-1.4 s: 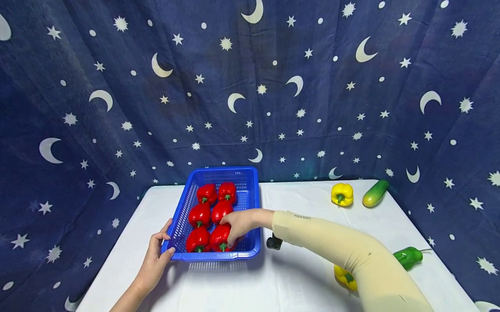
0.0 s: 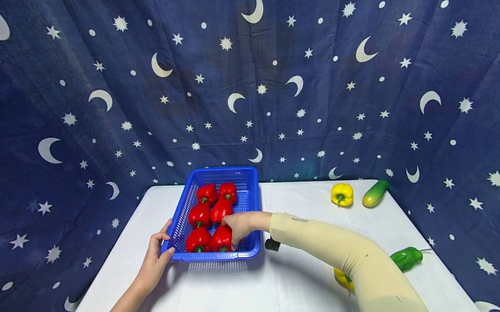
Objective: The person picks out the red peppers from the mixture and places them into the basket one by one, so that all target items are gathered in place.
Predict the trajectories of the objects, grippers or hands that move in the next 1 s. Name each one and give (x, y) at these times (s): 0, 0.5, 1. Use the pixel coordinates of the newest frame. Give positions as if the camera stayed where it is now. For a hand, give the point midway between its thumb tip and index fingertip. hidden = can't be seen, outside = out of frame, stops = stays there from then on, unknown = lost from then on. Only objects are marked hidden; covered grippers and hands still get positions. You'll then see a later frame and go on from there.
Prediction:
right hand: (228, 239) (230, 237) (229, 225)

